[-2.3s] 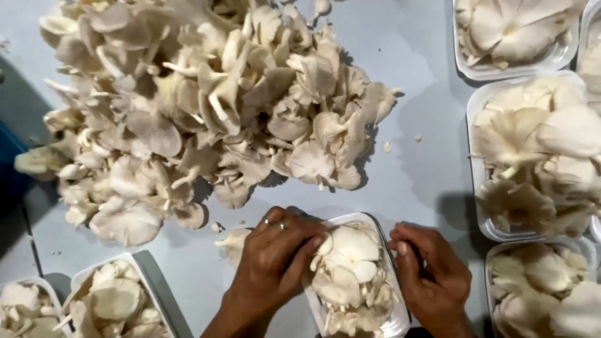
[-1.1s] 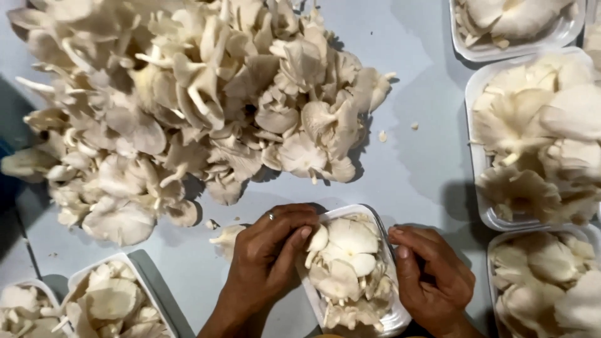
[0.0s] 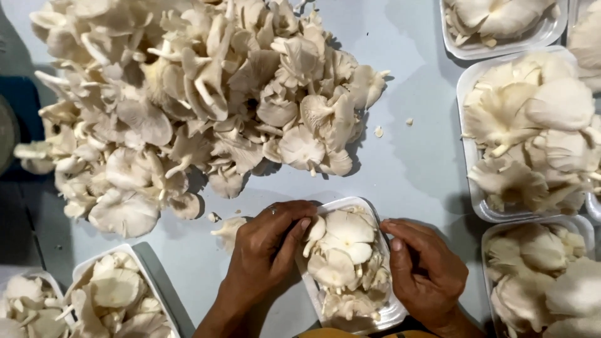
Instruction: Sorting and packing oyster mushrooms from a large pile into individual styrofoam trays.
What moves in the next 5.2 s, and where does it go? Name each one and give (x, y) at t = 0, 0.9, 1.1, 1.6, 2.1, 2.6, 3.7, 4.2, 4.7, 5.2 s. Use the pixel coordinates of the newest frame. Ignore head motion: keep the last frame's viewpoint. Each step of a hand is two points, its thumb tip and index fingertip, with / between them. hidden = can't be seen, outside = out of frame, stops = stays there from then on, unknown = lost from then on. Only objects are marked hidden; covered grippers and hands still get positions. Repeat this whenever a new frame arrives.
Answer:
white styrofoam tray of mushrooms: (350, 266) (351, 270) (351, 272) (354, 265) (352, 262) (352, 262) (352, 262) (352, 262) (352, 262) (327, 264)
small cream oyster mushroom: (368, 85) (368, 85) (368, 85) (368, 85) (357, 94) (393, 273) outside outside outside outside
fan-shaped oyster mushroom: (229, 232) (229, 232) (229, 232) (229, 232) (229, 232) (229, 232) (229, 232) (229, 232) (229, 232) (250, 233)
left hand: (305, 222)/(314, 209) (301, 230)/(311, 227) (303, 233)/(312, 227) (311, 230)/(317, 224) (279, 242)/(290, 241) (308, 312)/(313, 311) (300, 317)/(295, 317) (297, 323)/(295, 332) (185, 258)/(191, 253) (228, 245)/(226, 236)
right hand: (395, 242)/(390, 227) (402, 251)/(388, 242) (397, 260)/(383, 251) (408, 280)/(396, 269) (370, 103)/(361, 83) (404, 281)/(401, 272) outside outside outside/(402, 331) outside/(360, 317)

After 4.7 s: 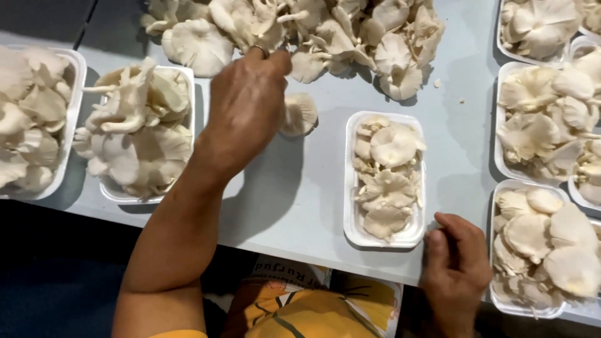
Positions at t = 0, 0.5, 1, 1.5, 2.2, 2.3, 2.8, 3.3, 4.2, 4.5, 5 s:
white styrofoam tray of mushrooms: (385, 179) (369, 167) (362, 155) (375, 156) (370, 154) (368, 153) (373, 156) (376, 158) (366, 157) stops
fan-shaped oyster mushroom: (298, 115) (312, 112) (342, 111) (379, 140) (370, 149) stops
small round-capped oyster mushroom: (259, 68) (259, 68) (259, 68) (259, 68) (259, 68) (259, 68) (248, 56) (352, 139) (390, 187) (379, 197) (380, 194)
left hand: (271, 79)/(277, 79) (291, 110)/(296, 98) (319, 95)/(331, 89) (395, 135)/(389, 144) (350, 114)/(356, 110) (303, 107)/(312, 73) (255, 69)/(259, 60) (342, 115)/(360, 120) (312, 129)/(312, 134) (314, 137)/(319, 145) (319, 139)/(311, 153)
right hand: (439, 232)/(440, 218) (384, 246)/(397, 208) (376, 227)/(386, 202) (382, 224)/(390, 204) (386, 225)/(394, 199) (386, 225)/(394, 202) (385, 228)/(392, 205) (427, 236)/(439, 225) (398, 202)/(404, 193) (384, 209)/(387, 197) (388, 212)/(387, 205)

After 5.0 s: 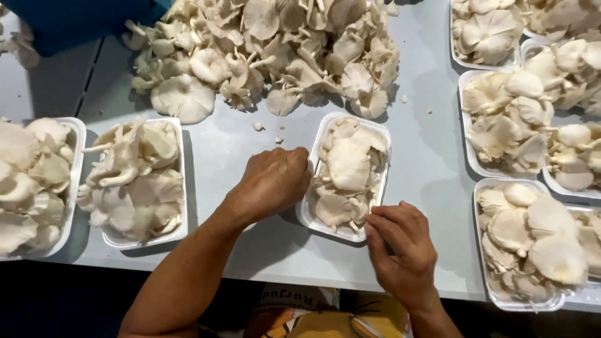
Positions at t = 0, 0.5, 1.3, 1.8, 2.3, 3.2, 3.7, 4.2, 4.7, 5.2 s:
white styrofoam tray of mushrooms: (345, 177) (341, 181) (332, 186) (334, 187) stops
fan-shaped oyster mushroom: (349, 165) (349, 165) (349, 165) (349, 165) (349, 165) (349, 165) (349, 165) (341, 167) (343, 167) (337, 168)
small white oyster mushroom: hidden hidden (349, 87) (373, 184) (365, 178) hidden hidden hidden hidden hidden
ragged oyster mushroom with stem: hidden hidden hidden hidden hidden (367, 59) (417, 88) (394, 178) (378, 176) (360, 162)
left hand: (299, 167)/(292, 180) (298, 166)/(293, 177) (292, 161)/(302, 141) (316, 140)/(317, 113) (341, 170)/(350, 133) (314, 130)/(319, 111) (333, 147)/(339, 124) (331, 177)/(355, 153) (329, 174)/(357, 140) (329, 168)/(347, 130)
right hand: (368, 226)/(366, 220) (405, 140)/(405, 134) (351, 88)/(357, 77) (382, 180)/(384, 163) (358, 173)/(372, 165) (369, 56)/(375, 51) (431, 77)/(430, 76) (400, 162)/(392, 151) (391, 159)/(379, 149) (354, 170)/(355, 142)

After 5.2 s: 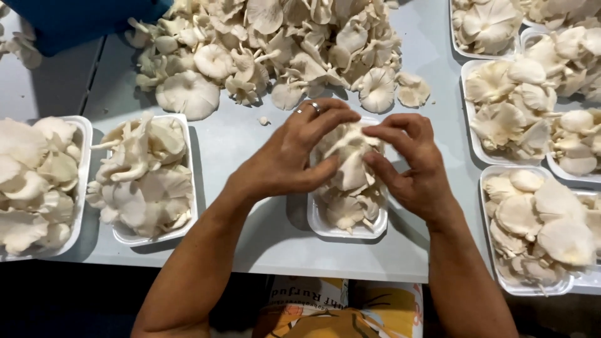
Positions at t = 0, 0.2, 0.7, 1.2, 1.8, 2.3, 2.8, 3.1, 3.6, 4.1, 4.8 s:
fan-shaped oyster mushroom: (346, 160) (345, 170) (343, 150) (360, 151) hidden hidden hidden hidden hidden hidden (344, 154)
ragged oyster mushroom with stem: (371, 150) (373, 163) (369, 162) (370, 170) hidden hidden hidden hidden hidden hidden hidden
small beige oyster mushroom cap: (412, 90) (412, 90) (412, 90) (412, 90) (412, 90) (412, 90) (412, 90) (412, 90) (412, 90) (412, 90) (408, 110)
tiny oyster mushroom piece: hidden hidden hidden hidden (413, 81) (431, 91) (381, 200) (377, 194) (366, 194) hidden hidden
left hand: (340, 157)/(357, 118) (352, 191)/(359, 158) (336, 149)/(338, 137) (358, 158)/(355, 147) (370, 182)/(371, 168) (368, 168)/(384, 124) (357, 147)/(364, 121) (361, 149)/(368, 124) (361, 152)/(367, 123) (347, 135)/(360, 110) (336, 124)/(351, 105)
right hand: (365, 158)/(365, 130) (388, 155)/(387, 141) (381, 172)/(376, 170) (383, 179)/(367, 178) (411, 78)/(408, 68) (425, 88)/(425, 79) (391, 205)/(394, 202) (384, 198)/(390, 196) (365, 202)/(369, 195) (398, 201)/(392, 194) (414, 100)/(413, 98)

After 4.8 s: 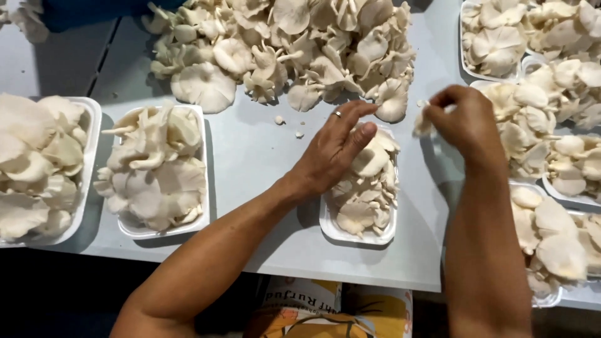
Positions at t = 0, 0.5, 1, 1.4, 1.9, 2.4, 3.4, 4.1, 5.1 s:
small beige oyster mushroom cap: (424, 120) (380, 207) (363, 193) (359, 207) stops
round white oyster mushroom: (391, 100) (391, 100) (391, 100) (391, 100) (391, 100) (391, 100) (438, 141) (392, 164) (380, 181)
left hand: (370, 127)/(379, 110) (365, 119)/(372, 105) (367, 118)/(374, 105) (346, 99)/(362, 91) (371, 120)/(372, 108) (377, 126)/(382, 113) (370, 137)/(369, 122) (401, 155)/(392, 120) (387, 146)/(379, 114)
right hand: (431, 111)/(429, 109) (389, 230)/(403, 219) (347, 214)/(359, 208) (401, 196)/(405, 185) (400, 125)/(383, 112) (407, 125)/(381, 118) (442, 149)/(443, 118) (376, 179)/(388, 161) (398, 161)/(393, 158)

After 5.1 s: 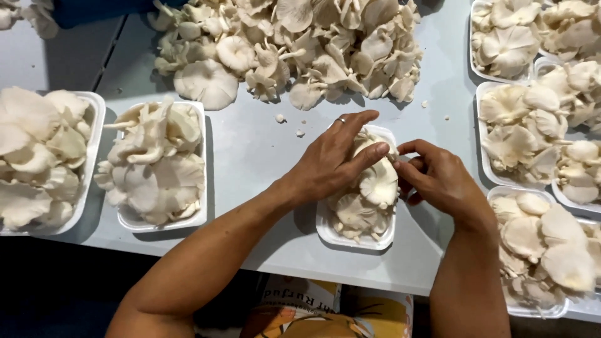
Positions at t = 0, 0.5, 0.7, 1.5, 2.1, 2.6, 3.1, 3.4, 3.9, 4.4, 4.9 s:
white styrofoam tray of mushrooms: (357, 188) (357, 188) (357, 188) (357, 188) (357, 188) (357, 188) (357, 188) (357, 188) (360, 188) (369, 186) (372, 187)
small pale oyster mushroom piece: hidden hidden hidden (455, 124) (393, 222) (381, 217) (382, 224) hidden hidden hidden hidden
left hand: (383, 146)/(378, 114) (341, 104)/(351, 102) (310, 86)/(326, 86) (330, 95)/(343, 96) (353, 117)/(358, 116) (356, 120)/(359, 120) (347, 110)/(350, 114) (349, 112)/(349, 110) (323, 219)/(324, 198) (330, 216)/(334, 192) (343, 230)/(347, 202)
right hand: (397, 162)/(393, 159) (415, 141)/(412, 141) (419, 112)/(416, 106) (460, 123)/(468, 115) (390, 226)/(400, 201) (377, 216)/(404, 205) (402, 218)/(395, 221) (416, 225)/(412, 213) (413, 238)/(419, 205) (416, 243)/(422, 207) (401, 255)/(421, 211)

